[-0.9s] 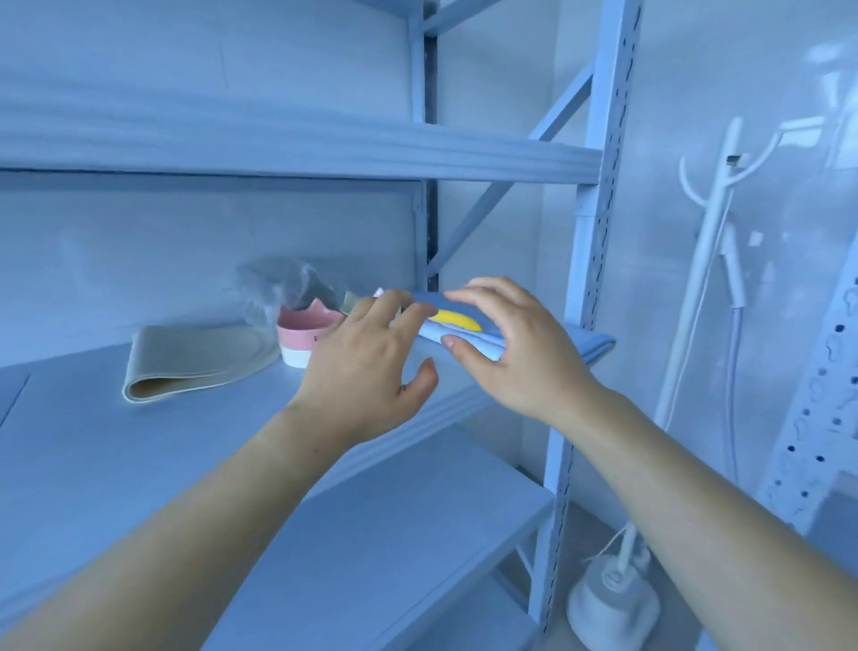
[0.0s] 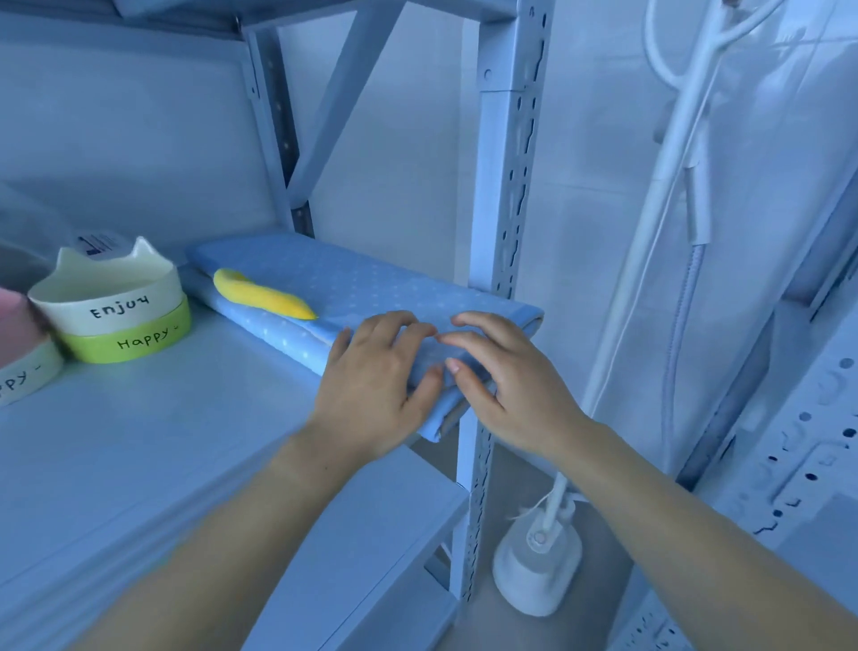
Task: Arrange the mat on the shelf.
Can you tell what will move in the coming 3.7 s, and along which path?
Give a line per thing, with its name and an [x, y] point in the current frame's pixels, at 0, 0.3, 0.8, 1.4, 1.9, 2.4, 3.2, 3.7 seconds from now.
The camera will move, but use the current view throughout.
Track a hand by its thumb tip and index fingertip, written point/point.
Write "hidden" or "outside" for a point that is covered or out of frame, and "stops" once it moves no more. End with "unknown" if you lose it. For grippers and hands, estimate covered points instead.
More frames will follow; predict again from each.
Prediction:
folded blue polka-dot mat with yellow hook: [365, 295] [356, 298] [332, 293] [333, 289] [335, 282] [295, 277] [272, 267] [268, 265]
left hand: [438, 363]/[433, 333] [473, 357]/[449, 341] [468, 368]/[427, 332] [435, 377]/[417, 323] [429, 365]/[414, 322] [376, 348]/[362, 312] [323, 321]/[311, 299] [321, 325]/[311, 297]
right hand: [451, 361]/[441, 340] [471, 349]/[450, 339] [458, 339]/[430, 330] [460, 343]/[424, 328] [457, 344]/[414, 325] [391, 321]/[355, 312] [370, 310]/[365, 298] [375, 309]/[360, 293]

